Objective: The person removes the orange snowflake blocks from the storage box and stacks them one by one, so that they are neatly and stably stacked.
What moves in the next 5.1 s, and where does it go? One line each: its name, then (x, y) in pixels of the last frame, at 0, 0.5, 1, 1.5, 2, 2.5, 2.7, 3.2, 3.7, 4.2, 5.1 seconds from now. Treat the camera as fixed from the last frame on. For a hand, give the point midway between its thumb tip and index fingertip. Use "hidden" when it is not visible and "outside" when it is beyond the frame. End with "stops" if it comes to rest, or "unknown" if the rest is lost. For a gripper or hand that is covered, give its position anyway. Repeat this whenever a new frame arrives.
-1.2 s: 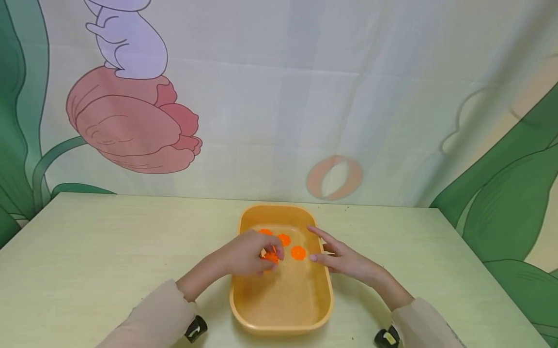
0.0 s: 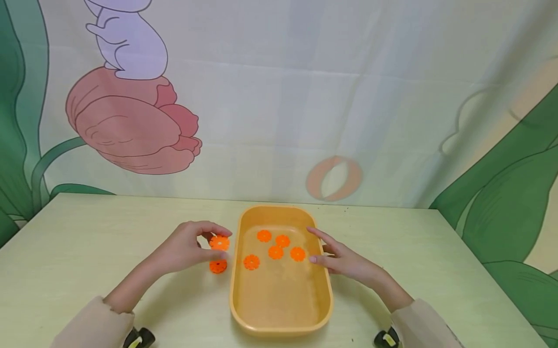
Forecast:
orange snowflake block: (220, 244) (215, 252) (219, 257) (220, 261) stops
left hand: (233, 240) (228, 247) (230, 253) (230, 257) (229, 256) (232, 249) (236, 248) (252, 244) (266, 247) (265, 249) (256, 259)

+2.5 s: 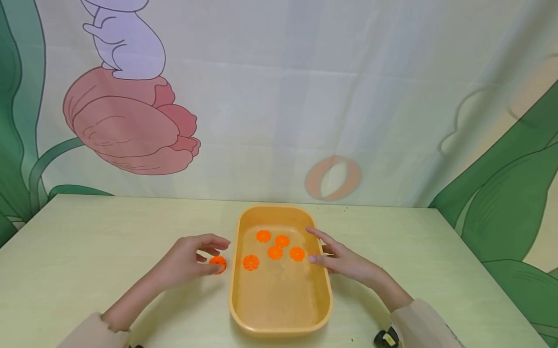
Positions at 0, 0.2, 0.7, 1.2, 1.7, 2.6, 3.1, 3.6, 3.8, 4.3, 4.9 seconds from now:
orange snowflake block: (251, 263) (251, 263) (251, 263) (251, 263) (253, 266) (257, 271) (268, 267) (257, 259) (245, 255) (226, 249) (212, 250)
left hand: (231, 249) (235, 249) (251, 244) (265, 247) (264, 249) (256, 260) (267, 260) (262, 255) (253, 254) (237, 246) (225, 247)

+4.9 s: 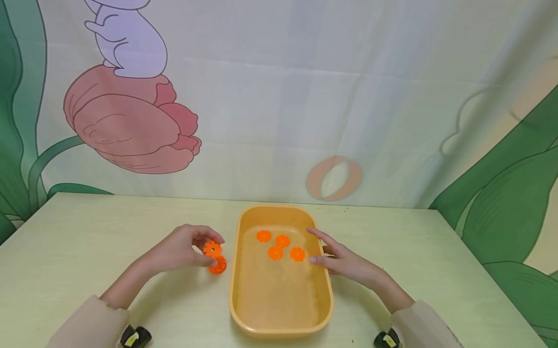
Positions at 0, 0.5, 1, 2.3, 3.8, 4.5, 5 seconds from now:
orange snowflake block: (213, 249) (216, 256) (220, 261) stops
orange snowflake block: (282, 242) (282, 242) (282, 242) (282, 242) (282, 242) (283, 254) (282, 254)
left hand: (225, 247) (227, 254) (229, 260) (255, 239) (283, 248) (277, 253) (274, 258)

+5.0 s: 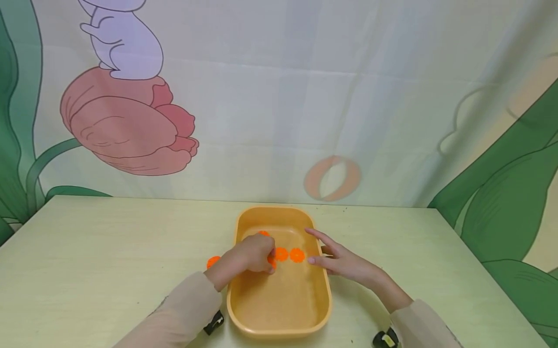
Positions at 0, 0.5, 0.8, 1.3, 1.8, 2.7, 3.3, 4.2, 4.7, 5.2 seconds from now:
orange snowflake block: (272, 263) (275, 259) (274, 254) (250, 245) (223, 242) (214, 254) (218, 261) stops
left hand: (273, 258) (277, 257) (281, 254) (260, 244) (236, 239) (228, 251) (229, 259) (225, 250) (231, 242) (252, 236)

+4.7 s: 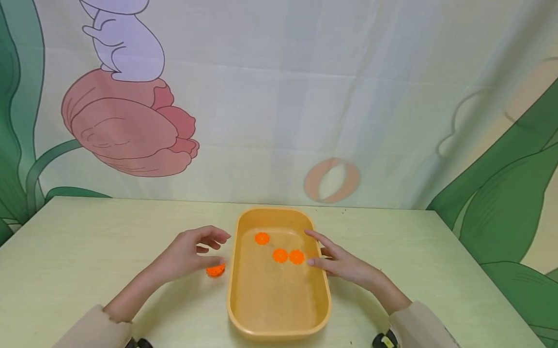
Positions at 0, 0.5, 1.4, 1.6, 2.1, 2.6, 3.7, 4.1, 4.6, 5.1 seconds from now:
orange snowflake block: (280, 255) (280, 255) (280, 255) (280, 255) (280, 255) (278, 263) (277, 265) (279, 263) (266, 251) (241, 243)
left hand: (231, 244) (252, 238) (286, 243) (287, 245) (283, 250) (278, 258) (277, 260) (283, 257) (274, 247) (252, 241)

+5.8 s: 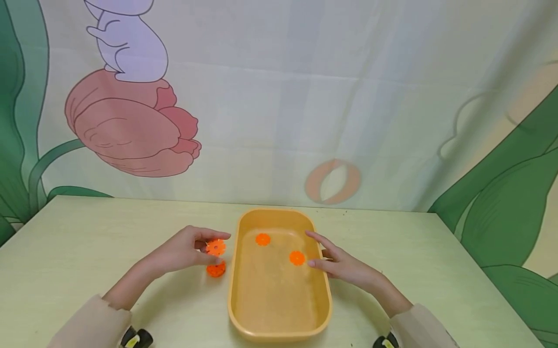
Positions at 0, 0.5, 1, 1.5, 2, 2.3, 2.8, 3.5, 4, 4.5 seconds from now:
orange snowflake block: (216, 247) (211, 254) (217, 261) (219, 262) stops
orange snowflake block: (297, 258) (297, 258) (297, 258) (297, 258) (297, 258) (297, 258) (297, 258) (297, 258) (297, 258) (292, 268)
left hand: (230, 243) (226, 250) (229, 258) (231, 262) (229, 257) (230, 245) (250, 241) (289, 243) (295, 252) (292, 261)

